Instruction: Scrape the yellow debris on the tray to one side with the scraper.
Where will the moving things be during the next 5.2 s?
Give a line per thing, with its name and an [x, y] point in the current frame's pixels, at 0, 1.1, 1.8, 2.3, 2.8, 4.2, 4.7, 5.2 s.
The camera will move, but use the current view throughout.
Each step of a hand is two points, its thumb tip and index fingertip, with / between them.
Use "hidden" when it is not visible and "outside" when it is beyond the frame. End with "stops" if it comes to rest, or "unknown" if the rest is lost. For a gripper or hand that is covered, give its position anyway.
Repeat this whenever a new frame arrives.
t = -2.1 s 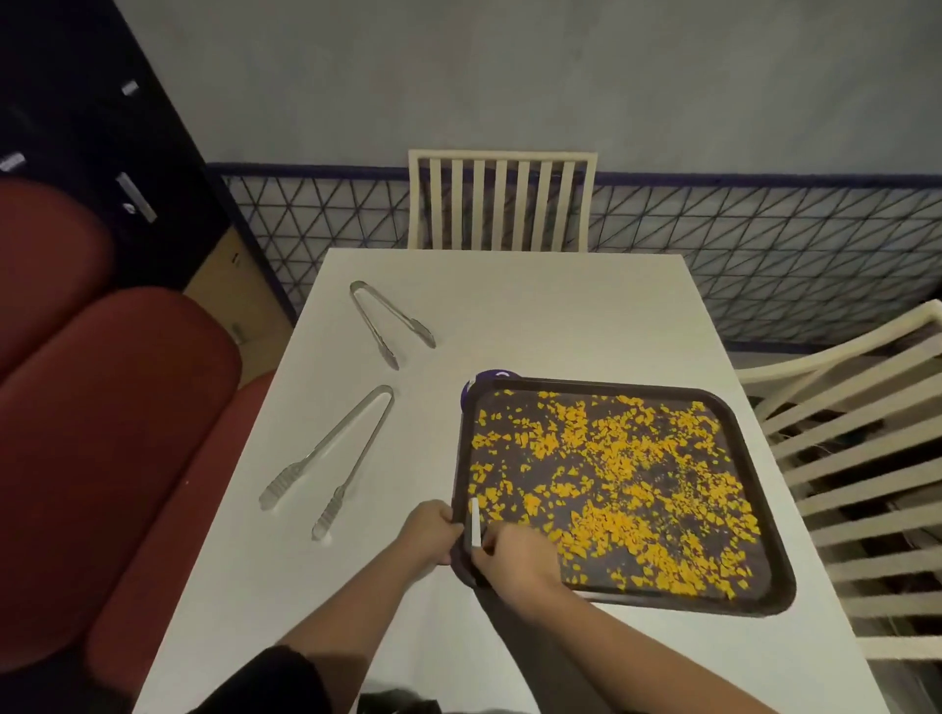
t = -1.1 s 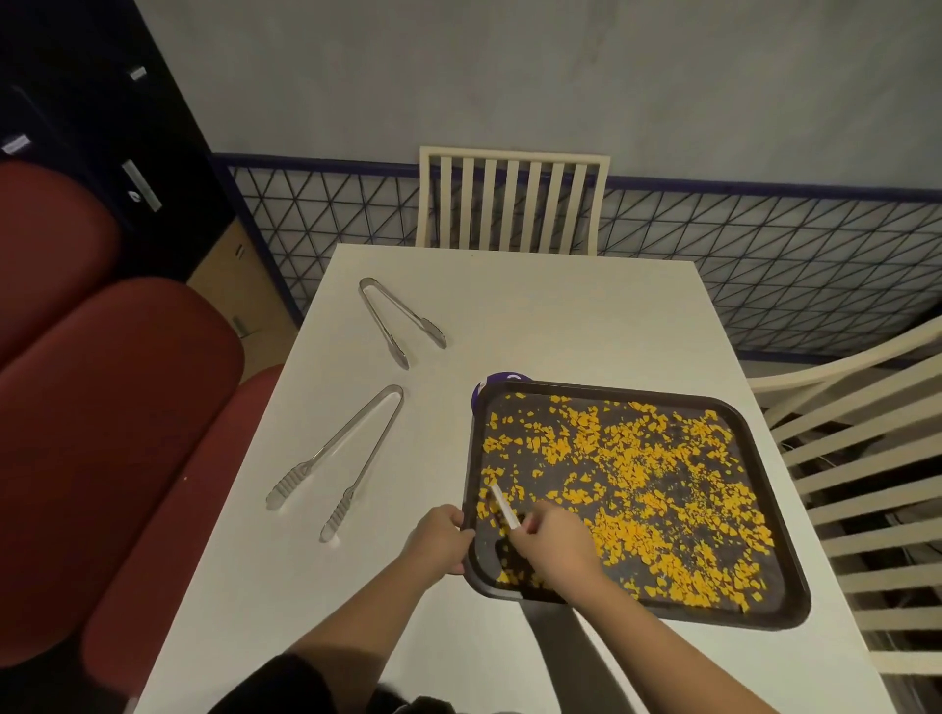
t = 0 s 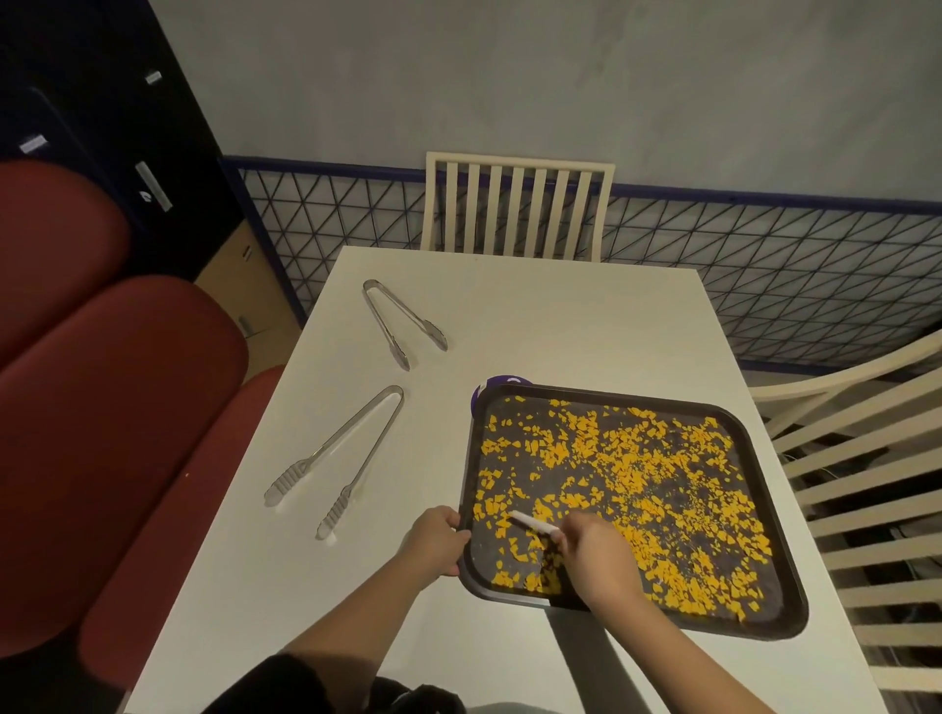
small white scraper: [536, 526] [518, 588] [529, 572] [547, 560] [551, 578] [508, 557] [496, 509] [504, 546]
right hand: [556, 522]/[561, 534] [540, 586]/[533, 593] [553, 570]/[541, 569] [571, 568]/[558, 562] [575, 576]/[564, 576] [531, 549]/[523, 548] [512, 513]/[509, 511] [522, 556]/[519, 555]

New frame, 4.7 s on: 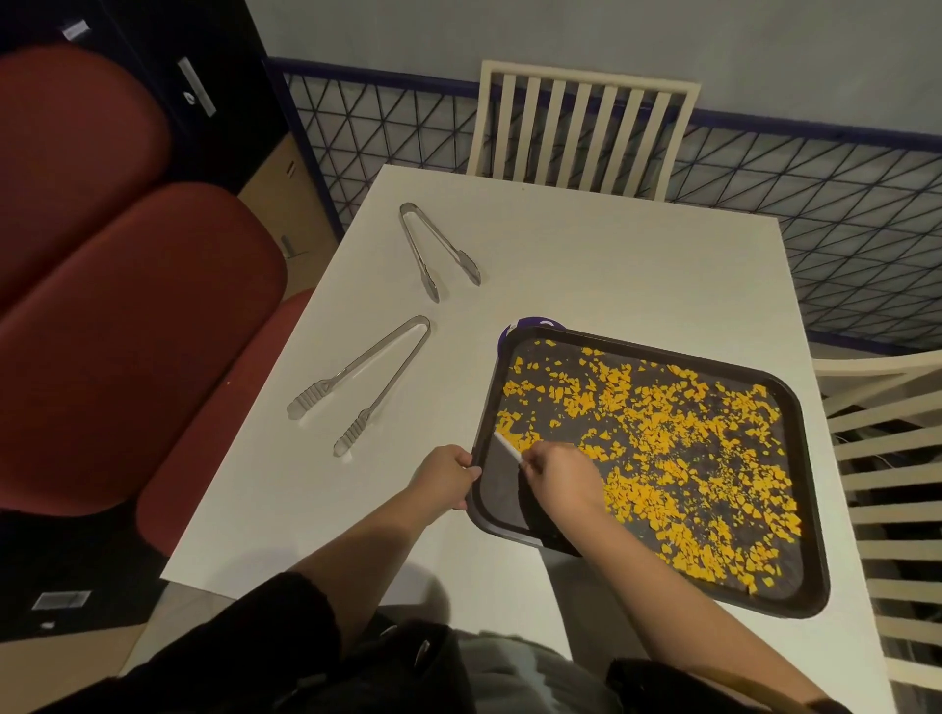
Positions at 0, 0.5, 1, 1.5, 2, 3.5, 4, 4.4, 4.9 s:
small white scraper: [511, 450] [515, 486] [524, 516] [596, 495] [557, 528] [603, 437] [525, 442] [550, 431] [541, 394]
yellow debris crumbs: [655, 455] [657, 455] [659, 457] [663, 456] [664, 457] [677, 436] [668, 448] stops
right hand: [526, 456]/[523, 453] [531, 498]/[528, 497] [547, 522]/[541, 524] [612, 510]/[609, 514] [592, 531]/[578, 540] [630, 450]/[621, 457] [547, 445]/[543, 454] [569, 438]/[565, 442] [558, 402]/[555, 409]

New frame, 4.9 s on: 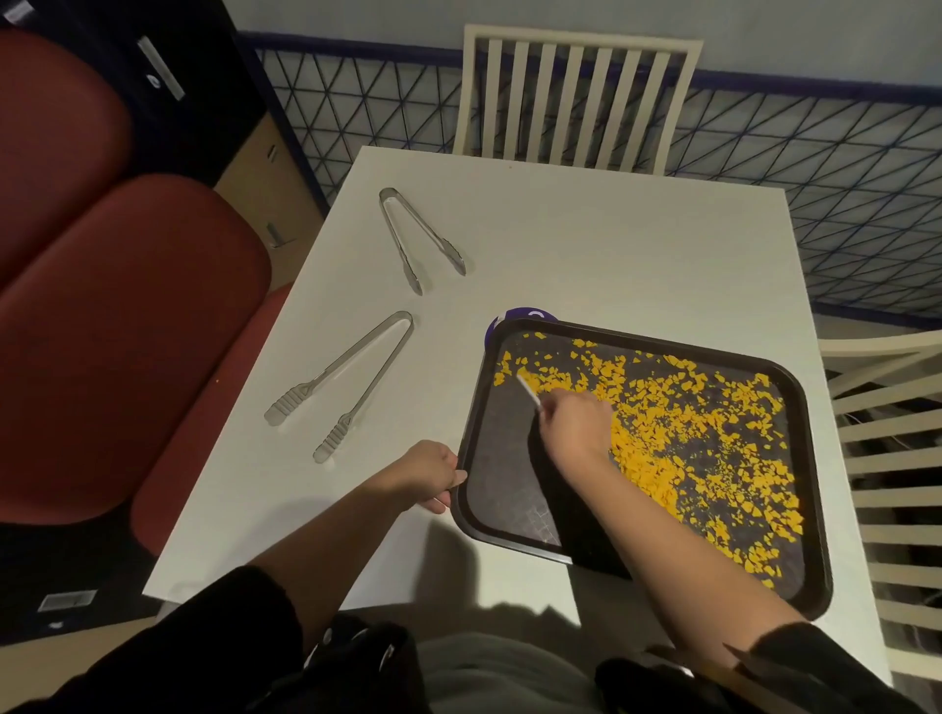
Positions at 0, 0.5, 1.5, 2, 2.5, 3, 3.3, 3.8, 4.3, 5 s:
small white scraper: [530, 392] [505, 388] [550, 348] [524, 380] [561, 385] [603, 398] [546, 420] [549, 382] [607, 361] [606, 394]
yellow debris crumbs: [665, 443] [666, 439] [678, 429] [681, 443] [689, 441] [697, 438] [690, 450] [692, 443] [700, 442] [709, 452]
right hand: [547, 401]/[545, 406] [517, 395]/[518, 401] [557, 362]/[558, 369] [534, 392]/[534, 399] [572, 400]/[571, 404] [614, 413]/[613, 419] [560, 435]/[558, 440] [562, 393]/[560, 398] [616, 374]/[611, 382] [615, 409]/[613, 417]

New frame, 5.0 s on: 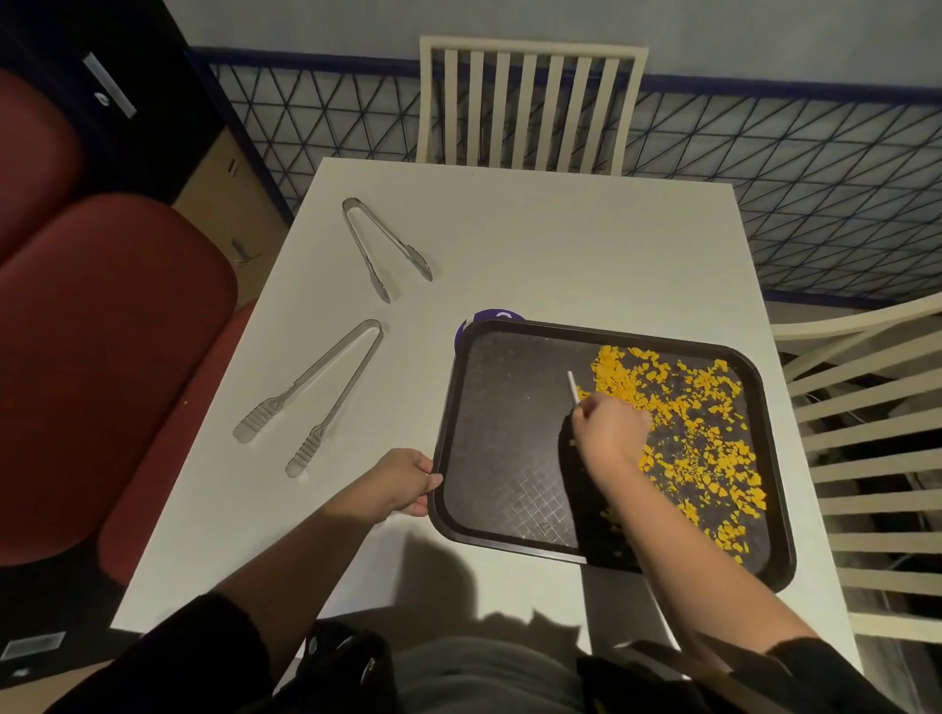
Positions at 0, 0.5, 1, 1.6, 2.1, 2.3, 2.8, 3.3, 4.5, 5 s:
small white scraper: [574, 389] [549, 435] [592, 436] [623, 445] [618, 430] [608, 467] [636, 485] [586, 515] [651, 529] [685, 523]
left hand: [435, 477]/[436, 477] [435, 476]/[438, 477] [435, 477]/[437, 479] [425, 482]/[436, 484] [422, 483]/[435, 483] [422, 481]/[435, 477] [423, 481]/[435, 478] [422, 481]/[433, 478] [438, 474]/[433, 454] [498, 498]/[499, 425]
right hand: [583, 403]/[582, 411] [564, 447]/[562, 455] [607, 455]/[606, 462] [640, 466]/[635, 471] [634, 442]/[631, 447] [629, 484]/[621, 495] [657, 507]/[650, 512] [606, 525]/[602, 533] [680, 546]/[675, 550] [727, 550]/[721, 557]

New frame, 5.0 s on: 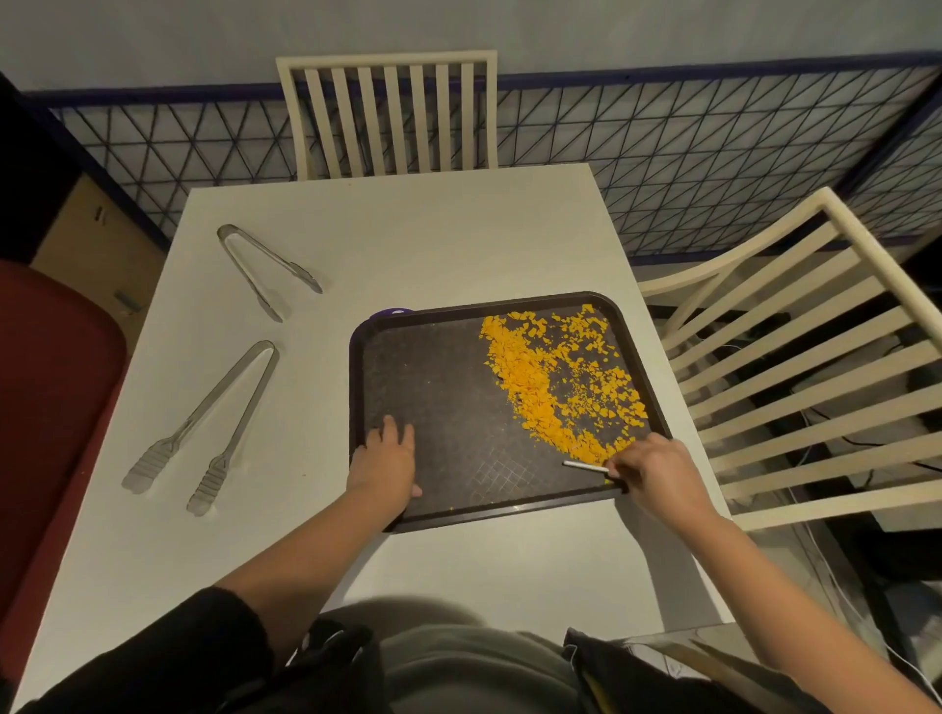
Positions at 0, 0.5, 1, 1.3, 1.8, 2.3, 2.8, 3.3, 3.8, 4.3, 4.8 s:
small white scraper: [587, 467] [586, 495] [594, 490] [602, 501] [601, 482] [609, 485] [602, 424] [562, 473] [583, 404] [520, 460] [564, 390]
yellow debris crumbs: [558, 383] [556, 398] [556, 397] [556, 397] [556, 398] [556, 394] [549, 389] [554, 387] [546, 380] [550, 380] [542, 369]
left hand: [416, 485]/[407, 416] [401, 488]/[398, 417] stops
right hand: [626, 481]/[619, 487] [624, 491]/[615, 503] [634, 494]/[621, 495] [637, 492]/[624, 502] [639, 486]/[628, 490] [644, 488]/[638, 489] [631, 425]/[623, 427] [605, 491]/[594, 490] [611, 413]/[602, 421] [557, 480]/[547, 480] [588, 399]/[584, 403]

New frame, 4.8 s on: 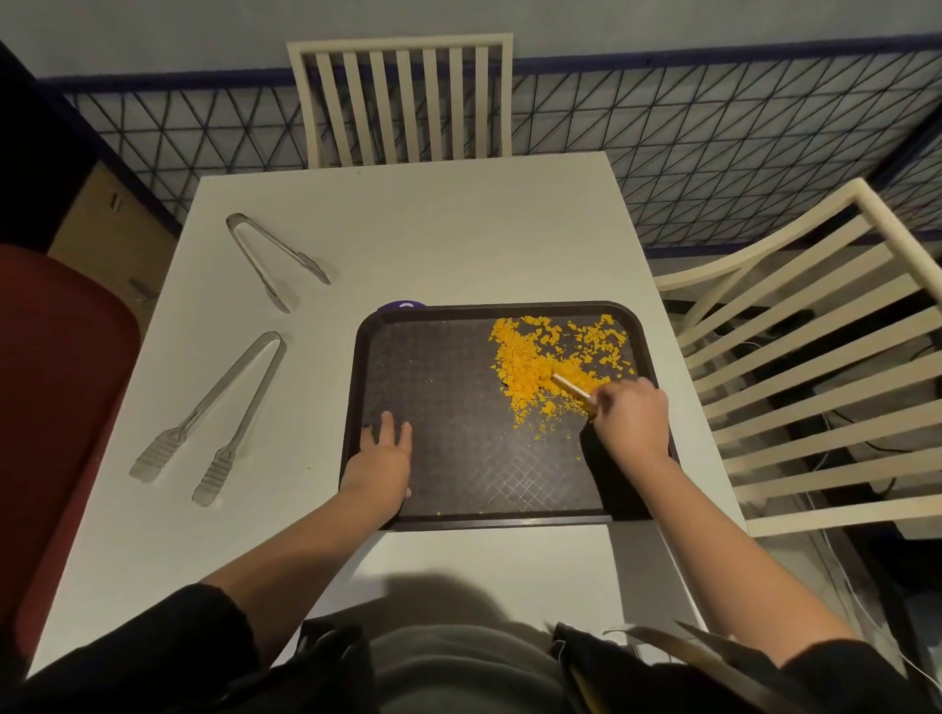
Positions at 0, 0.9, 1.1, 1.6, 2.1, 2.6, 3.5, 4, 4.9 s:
small white scraper: [574, 389] [569, 401] [514, 448] [549, 421] [577, 393] [574, 423] [555, 443] [494, 419] [478, 401]
left hand: [403, 484]/[403, 412] [400, 484]/[404, 414] [401, 484]/[404, 413] [401, 483]/[404, 413] [402, 484]/[404, 413] [403, 484]/[404, 413] [401, 484]/[404, 415] [428, 466]/[413, 388] [419, 467]/[430, 386]
right hand: [598, 398]/[594, 402] [600, 418]/[593, 419] [549, 469]/[541, 470] [578, 436]/[573, 440] [603, 405]/[598, 409] [602, 437]/[597, 440] [584, 454]/[581, 456] [514, 421]/[513, 423] [498, 405]/[498, 414]

